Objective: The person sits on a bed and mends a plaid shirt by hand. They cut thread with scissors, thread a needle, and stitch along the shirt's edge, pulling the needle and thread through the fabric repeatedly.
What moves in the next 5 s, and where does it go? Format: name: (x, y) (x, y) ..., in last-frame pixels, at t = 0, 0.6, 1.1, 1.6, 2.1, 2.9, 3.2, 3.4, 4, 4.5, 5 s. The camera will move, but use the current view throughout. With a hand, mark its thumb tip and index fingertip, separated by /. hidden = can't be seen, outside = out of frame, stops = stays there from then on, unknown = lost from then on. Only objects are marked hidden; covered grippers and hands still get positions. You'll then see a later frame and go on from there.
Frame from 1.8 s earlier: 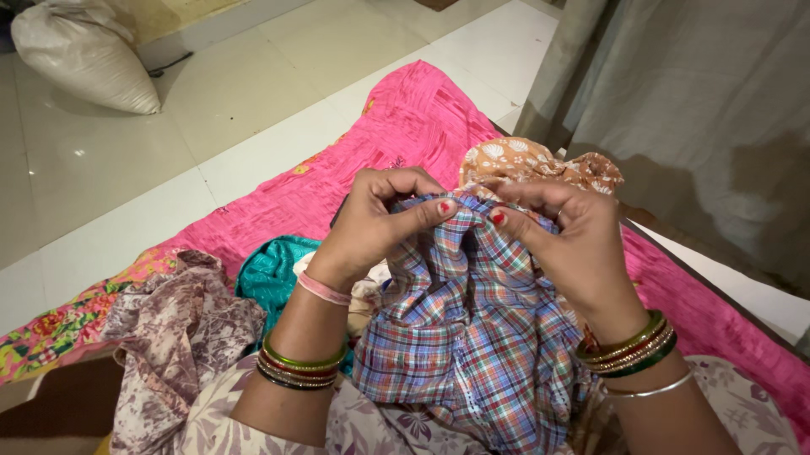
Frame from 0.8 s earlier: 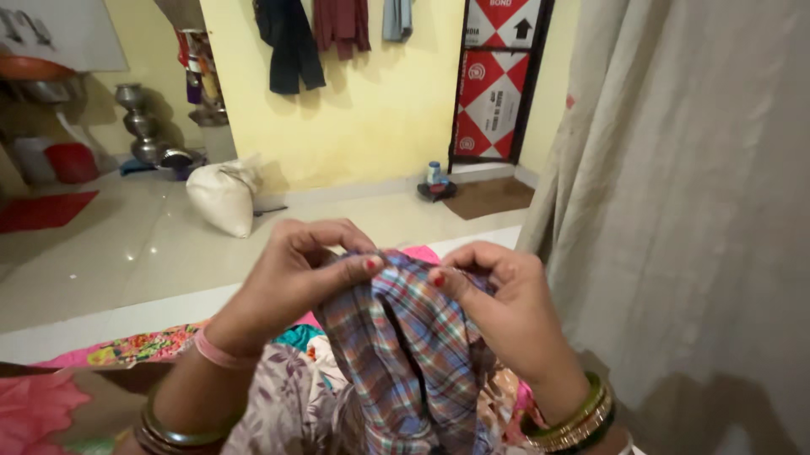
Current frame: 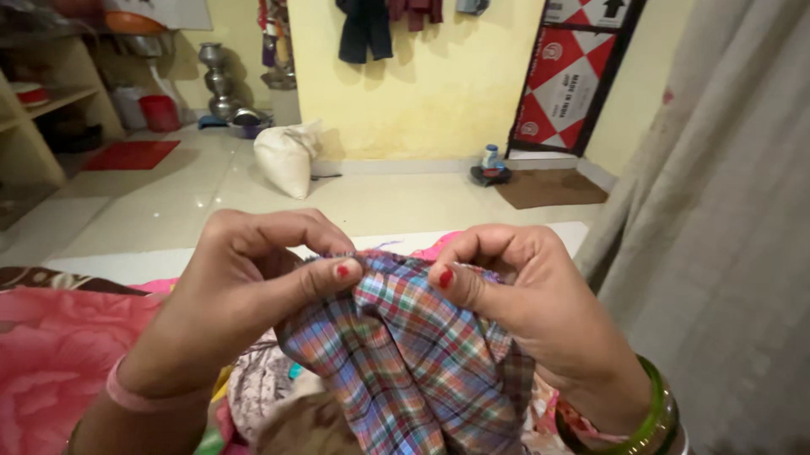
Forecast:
plaid shirt: (418, 360) (350, 422) (352, 450) outside outside (385, 446) (357, 434) (358, 428) (373, 426) (376, 440) (387, 423)
mauve floral garment: (259, 385) (259, 385) (259, 385) (259, 385) (259, 385) (259, 385) (259, 385) (282, 313) (280, 281) (296, 367) (293, 342)
left hand: (356, 269)/(364, 266) (318, 333)/(325, 333) (307, 284)/(314, 281) (397, 381)/(399, 349) (405, 385)/(399, 327) (361, 350)/(362, 317) (281, 318)/(275, 309) (272, 336)/(251, 331) (237, 276)/(251, 272) (299, 394)/(265, 385) (352, 273)/(357, 257)
right hand: (434, 273)/(433, 279) (372, 327)/(370, 330) (406, 349)/(405, 351) (420, 362)/(414, 366) (410, 358)/(409, 360) (404, 370)/(404, 372) (394, 353)/(395, 351) (392, 345)/(392, 344) (394, 340)/(393, 339) (406, 347)/(406, 347) (417, 349)/(417, 351)

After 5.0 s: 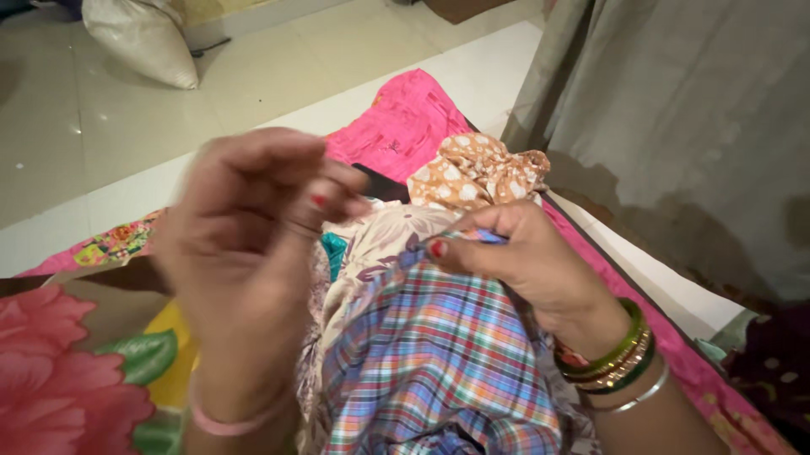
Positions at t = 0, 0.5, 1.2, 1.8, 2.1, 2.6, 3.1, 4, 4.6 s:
plaid shirt: (443, 354) (463, 362) (442, 352) (441, 340) (445, 348) (461, 355) (460, 354) (468, 364) (468, 364)
mauve floral garment: (261, 306) (247, 283) stops
sewing needle with thread: hidden (413, 269) hidden hidden (402, 259) (405, 269) (401, 269) (421, 284) (416, 283)
left hand: (327, 190)/(322, 157) (402, 267)/(413, 258) (345, 253)/(351, 250) (85, 213)/(78, 207) (386, 272)/(390, 253) (391, 293)/(400, 275) (386, 291)/(391, 278) (401, 307)/(407, 292) (402, 303)/(405, 289)
right hand: (442, 251)/(439, 253) (476, 269)/(466, 259) (442, 257)/(437, 258) (443, 249)/(436, 251) (444, 256)/(437, 259) (462, 274)/(453, 265) (478, 275)/(462, 260) (471, 273)/(462, 262) (471, 270)/(463, 263)

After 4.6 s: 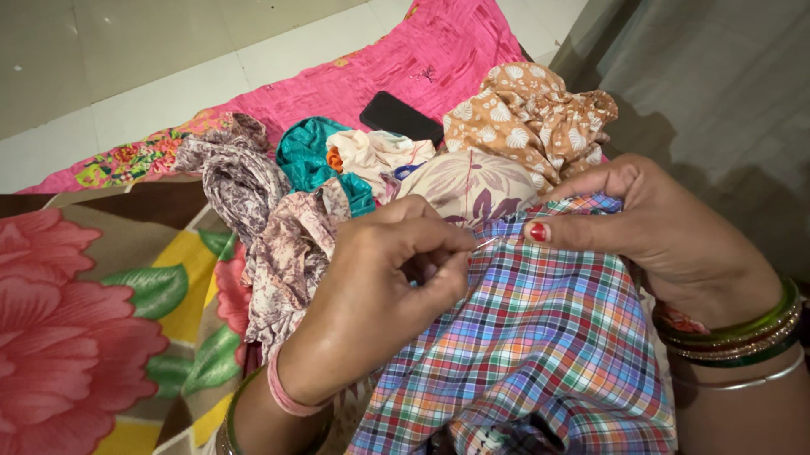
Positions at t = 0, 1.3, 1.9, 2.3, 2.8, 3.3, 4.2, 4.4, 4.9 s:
plaid shirt: (525, 341) (517, 344) (519, 338) (526, 323) (524, 321) (521, 317) (519, 326) (517, 330) (514, 332)
sewing needle with thread: (486, 243) (496, 247) (494, 228) (506, 218) (507, 206) (489, 198) hidden hidden (510, 213)
left hand: (465, 266)/(471, 249) (471, 251)/(479, 245) (483, 231)/(484, 226) (490, 222)/(491, 219) (486, 207)/(512, 160) (480, 175)/(471, 177) (207, 111)/(212, 119) (409, 158)/(418, 132) (491, 216)/(501, 210)
right hand: (547, 232)/(533, 221) (541, 230)/(525, 218) (522, 225)/(502, 214) (535, 214)/(520, 202) (526, 210)/(507, 201) (526, 214)/(513, 202) (541, 212)/(527, 201) (539, 213)/(524, 207) (546, 219)/(534, 213)

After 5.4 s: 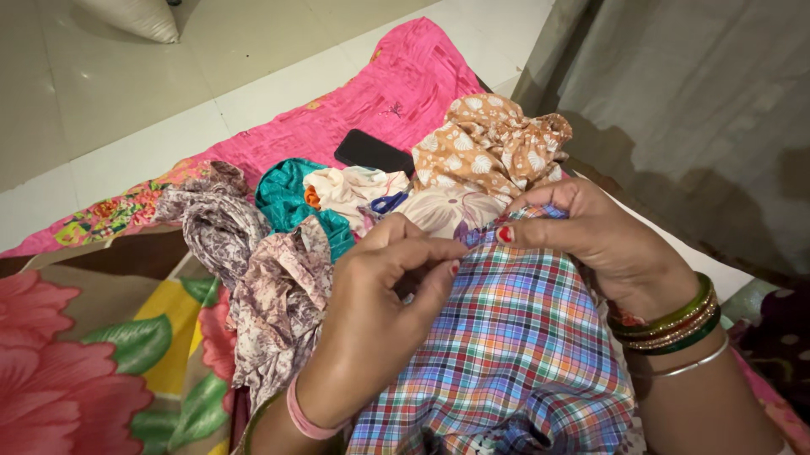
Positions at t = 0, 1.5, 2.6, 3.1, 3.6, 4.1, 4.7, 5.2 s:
plaid shirt: (500, 341) (495, 345) (488, 354) (490, 338) (486, 336) (481, 342) (479, 347) (492, 341)
sewing needle with thread: (473, 249) (474, 250) (483, 226) (248, 181) (348, 215) (422, 240) (456, 222) (446, 234)
left hand: (449, 271)/(461, 251) (457, 261)/(460, 255) (471, 234)/(472, 222) (205, 157)/(211, 183) (208, 165)/(210, 171) (409, 251)/(416, 256) (430, 225)/(442, 203) (414, 249)/(434, 230)
right hand: (510, 236)/(499, 232) (518, 238)/(503, 228) (488, 235)/(476, 225) (500, 221)/(492, 219) (503, 217)/(491, 217) (486, 231)/(476, 227) (481, 234)/(476, 236) (490, 235)/(481, 230)

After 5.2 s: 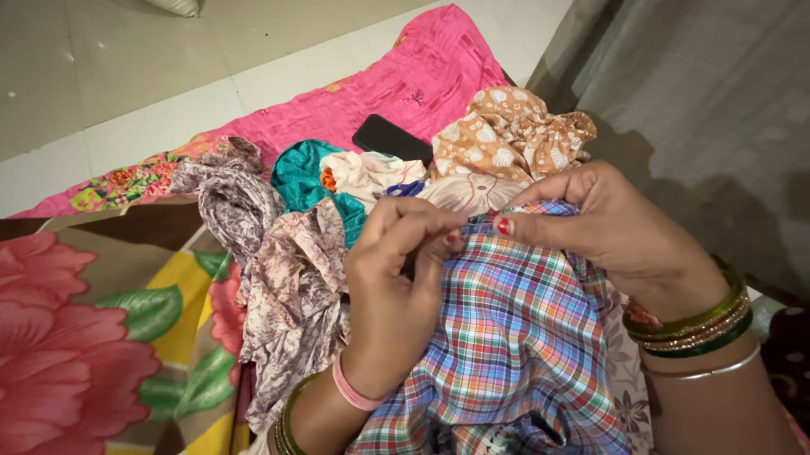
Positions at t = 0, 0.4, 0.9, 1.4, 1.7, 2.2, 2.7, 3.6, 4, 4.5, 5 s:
plaid shirt: (506, 335) (512, 330) (516, 334) (518, 338) (520, 336) (520, 337) (503, 341) (498, 345) (490, 334) stops
sewing needle with thread: (472, 222) (474, 222) (476, 230) (479, 232) (484, 231) (490, 231) (489, 229) (503, 208) (337, 178) (173, 178) (427, 191)
left hand: (438, 236)/(461, 217) (436, 248)/(460, 224) (431, 260)/(461, 230) (436, 253)/(463, 231) (444, 248)/(468, 229) (463, 239)/(477, 232) (477, 237)/(478, 234) (482, 219)/(489, 208) (337, 138)/(339, 151) (165, 134)/(170, 154) (412, 164)/(384, 100)
right hand: (514, 229)/(504, 224) (517, 230)/(510, 226) (523, 220)/(517, 222) (526, 221)/(518, 219) (529, 222)/(520, 218) (533, 221)/(520, 215) (516, 227)/(500, 227) (494, 219)/(489, 221) (507, 216)/(503, 218) (520, 213)/(513, 219) (523, 212)/(518, 218)

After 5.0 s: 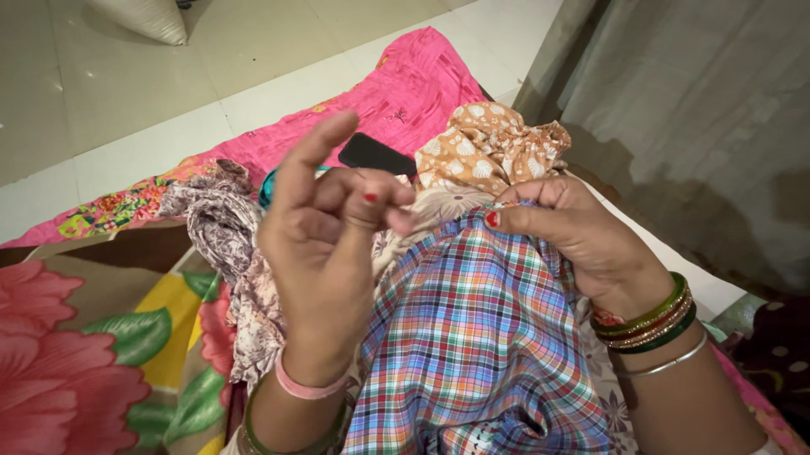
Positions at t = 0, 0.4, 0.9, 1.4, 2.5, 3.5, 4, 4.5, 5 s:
plaid shirt: (471, 335) (478, 336) (492, 336) (499, 339) (502, 344) (495, 340) (483, 349) (470, 339) (472, 337)
sewing needle with thread: (395, 205) (471, 213) (476, 226) (473, 233) (478, 229) (488, 217) (479, 214) (312, 203) (274, 188)
left hand: (377, 181)/(348, 121) (444, 208)/(458, 199) (438, 241)/(464, 227) (428, 260)/(459, 232) (455, 240)/(462, 233) (454, 240)/(463, 202) (475, 224)/(473, 201) (304, 173)/(306, 177) (269, 165)/(265, 162)
right hand: (496, 218)/(493, 224) (502, 219)/(495, 215) (512, 221)/(509, 227) (517, 218)/(518, 225) (524, 217)/(517, 221) (505, 219)/(496, 220) (485, 226)/(478, 224) (502, 219)/(497, 219) (510, 221)/(500, 222)

